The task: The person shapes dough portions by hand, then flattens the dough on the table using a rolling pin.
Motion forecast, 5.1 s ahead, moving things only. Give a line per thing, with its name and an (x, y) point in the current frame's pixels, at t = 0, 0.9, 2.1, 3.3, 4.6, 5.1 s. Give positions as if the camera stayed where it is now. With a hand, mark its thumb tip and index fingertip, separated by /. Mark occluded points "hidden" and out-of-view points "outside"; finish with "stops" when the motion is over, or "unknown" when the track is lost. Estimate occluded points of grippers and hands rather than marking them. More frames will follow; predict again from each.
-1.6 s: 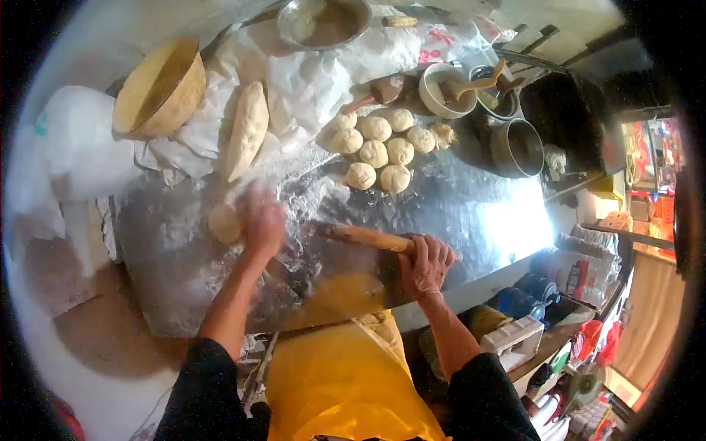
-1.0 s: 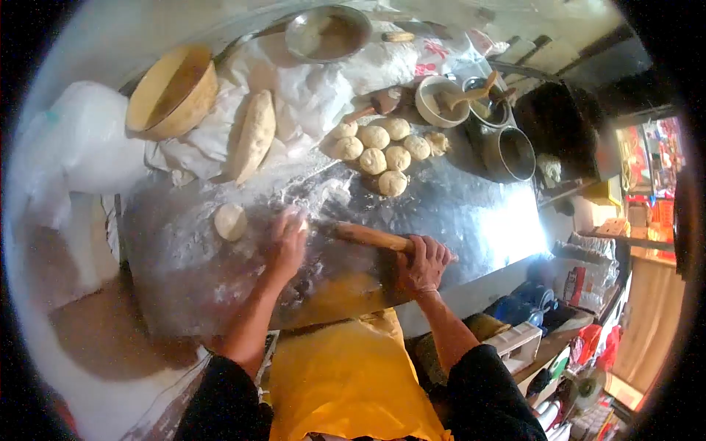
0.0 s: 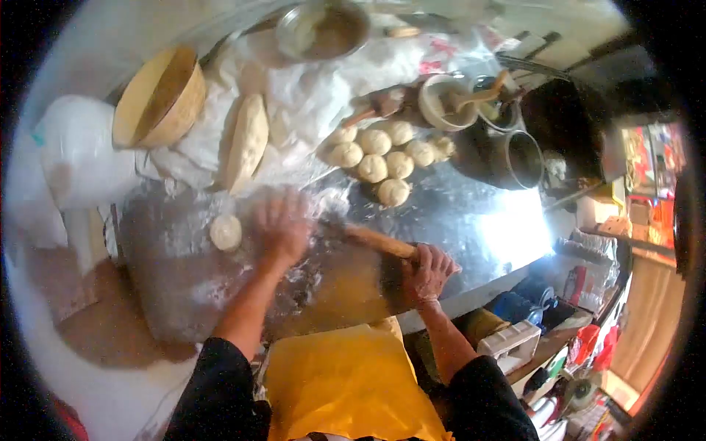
wooden rolling pin: (390, 245) (396, 244) (393, 242) (456, 230) (461, 216) (467, 214)
round dough portion: (393, 192) (317, 243) hidden (266, 206) stops
round dough portion: (346, 154) (346, 154) (346, 154) (335, 230) (294, 224) (294, 224)
round dough portion: (373, 168) (373, 168) (373, 168) (373, 168) (374, 167) (359, 230)
left hand: (305, 220)/(300, 194) (317, 254)/(317, 227) (343, 240)/(341, 207) (338, 237)/(337, 215) (378, 183)/(371, 153) (364, 240)/(366, 216)
right hand: (403, 262)/(420, 245) (409, 258)/(420, 245) (405, 259)/(419, 240) (459, 245)/(474, 229) (474, 235)/(486, 221) (475, 235)/(488, 220)

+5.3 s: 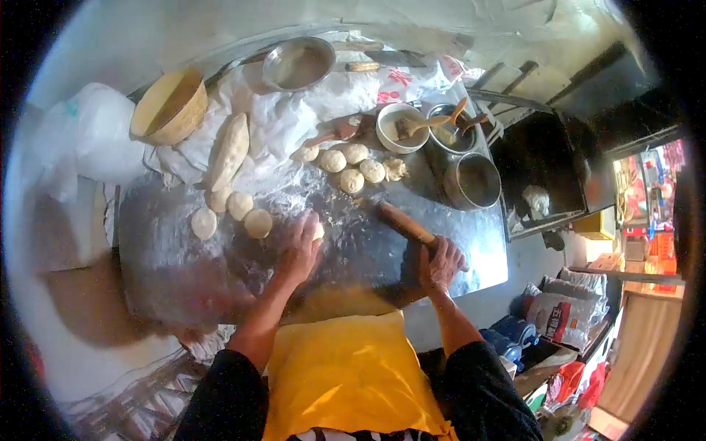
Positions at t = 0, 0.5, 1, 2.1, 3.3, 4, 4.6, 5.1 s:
round dough portion: (314, 230) (308, 247) hidden (253, 183) stops
round dough portion: (308, 152) (308, 152) (308, 152) (324, 235) hidden (271, 198) stops
round dough portion: (351, 181) (351, 181) (351, 181) (351, 181) (351, 181) (326, 234) (331, 240) (312, 222)
left hand: (316, 239)/(315, 215) (311, 255)/(309, 236) (332, 234)/(331, 210) (325, 247)/(331, 227) (338, 227)/(342, 204) (331, 240)/(334, 217) (332, 248)/(333, 228) (350, 233)/(349, 209)

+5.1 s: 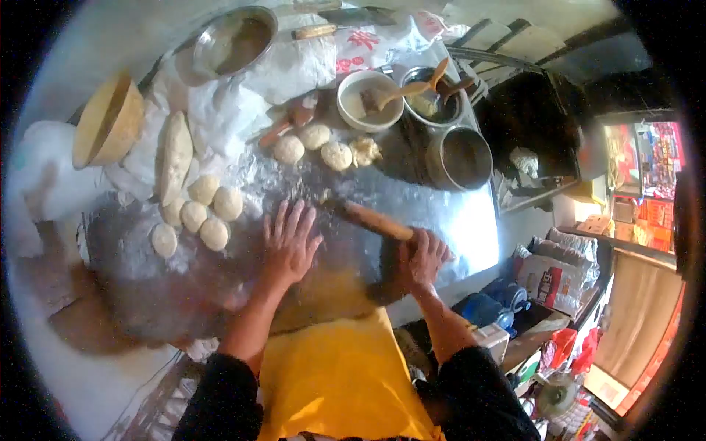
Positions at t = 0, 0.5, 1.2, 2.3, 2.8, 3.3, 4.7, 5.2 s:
wooden rolling pin: (392, 228) (397, 227) (408, 239) (387, 241) stops
round dough portion: (274, 223) (253, 203) stops
round dough portion: (288, 149) (292, 149) (306, 229) hidden (279, 213) stops
round dough portion: (336, 155) (336, 155) (336, 155) (336, 155) (337, 153) (319, 230) (268, 256) (268, 256)
round dough portion: (316, 136) (316, 136) (316, 136) (316, 136) (316, 136) (316, 136) (316, 136) (325, 206)
left hand: (317, 234)/(313, 207) (293, 159)/(289, 130) (306, 242)/(313, 220) (335, 238)/(327, 205) (352, 168)/(353, 145) (330, 246)/(333, 225) (315, 175)/(309, 147) (338, 222)/(338, 195)

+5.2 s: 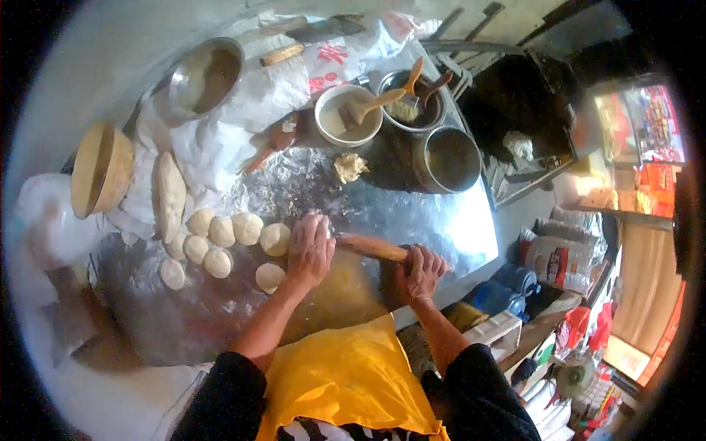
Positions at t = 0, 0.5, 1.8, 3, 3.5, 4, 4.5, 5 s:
wooden rolling pin: (386, 251) (394, 245) (393, 242) (313, 260) (317, 254) (324, 263) (291, 284) (281, 283)
round dough portion: (172, 273) (172, 273) (172, 273) (172, 273) (172, 273) (240, 267) (183, 282) (201, 326)
round dough portion: (196, 249) (196, 249) (196, 245) (230, 206) stops
round dough portion: (218, 262) (218, 262) (217, 261) (258, 212) stops
round dough portion: (317, 227) (315, 262) (339, 210) stops
left hand: (332, 240)/(329, 215) (326, 272)/(324, 253) (207, 259)/(192, 249) (159, 214)/(149, 197) (230, 286)/(202, 271) (253, 268)/(236, 244) (196, 280)/(182, 260) (234, 328)/(212, 297)
right hand: (400, 263)/(412, 246) (405, 263)/(416, 246) (409, 257)/(417, 244) (331, 278)/(335, 263) (333, 273)/(341, 256) (335, 282)/(344, 272) (297, 299)/(307, 286) (293, 298)/(298, 285)

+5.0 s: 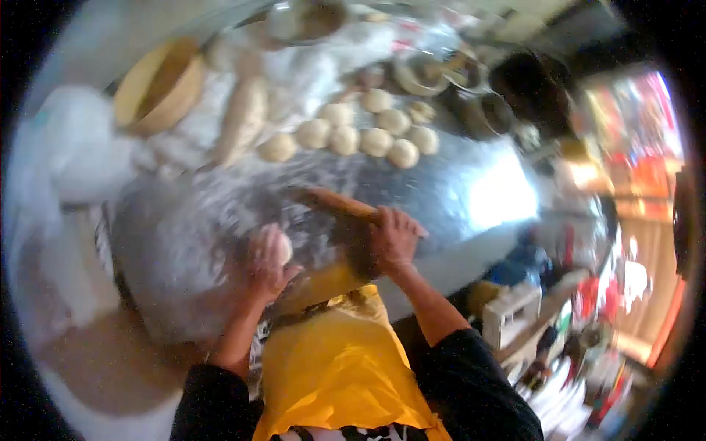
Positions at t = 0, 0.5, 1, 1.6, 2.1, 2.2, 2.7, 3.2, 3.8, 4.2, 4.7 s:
wooden rolling pin: (362, 211) (341, 209) (280, 255) (279, 260) (271, 259) (282, 274) (274, 282) (297, 294) (270, 245) (269, 246) (289, 284)
round dough portion: (279, 248) (252, 248) (224, 249) (224, 249) (249, 262) (257, 266) (265, 266) (248, 250) (232, 243) (232, 243) (248, 247)
left hand: (301, 267)/(279, 230) (305, 233)/(282, 198) (258, 236)/(237, 209) (241, 235)/(233, 220) (249, 247)/(244, 239) (247, 266)/(242, 265) (248, 260)/(238, 239) (266, 261)/(251, 252) (254, 233)/(240, 206) (255, 254)/(231, 218) (252, 242)/(242, 237)
right hand: (373, 227)/(381, 210) (368, 224)/(368, 206) (296, 264)/(296, 227) (298, 261)/(295, 234) (285, 259)/(283, 224) (310, 273)/(300, 260) (282, 283)/(285, 245) (317, 303)/(308, 278) (299, 252)/(288, 233) (295, 256)/(287, 227) (315, 284)/(305, 267)

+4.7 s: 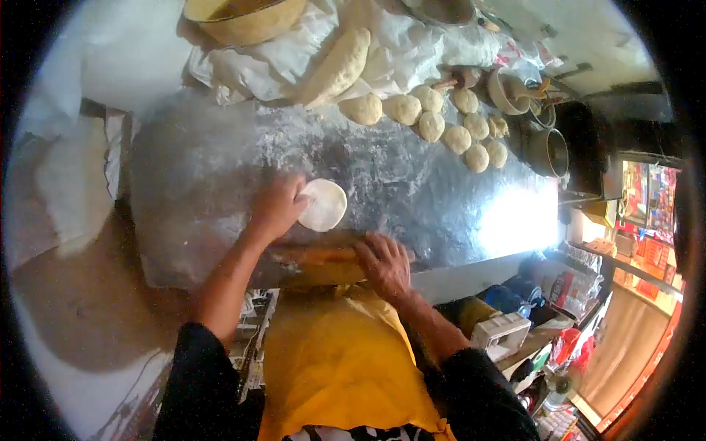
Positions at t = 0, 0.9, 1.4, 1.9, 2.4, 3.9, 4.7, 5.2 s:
wooden rolling pin: (336, 256) (331, 239) (335, 218) (417, 186) (433, 174) (366, 216) (348, 225) (339, 200)
round dough portion: (321, 205) (316, 200) (320, 202) (186, 145) stops
round dough portion: (362, 108) (362, 108) (362, 108) (362, 108) (352, 151) (341, 195) (333, 202) (329, 200)
left hand: (307, 199)/(297, 190) (296, 199)/(287, 194) (304, 204)/(291, 195) (315, 158)/(315, 137) (355, 162)/(360, 135) (331, 167)/(319, 149) (317, 194)/(310, 192) (322, 160)/(321, 141)
right hand: (364, 262)/(360, 241) (356, 250)/(348, 232) (352, 227)/(351, 207) (427, 204)/(439, 186) (438, 194)/(449, 178) (403, 233)/(405, 212) (371, 244)/(378, 216) (351, 197)/(371, 160)

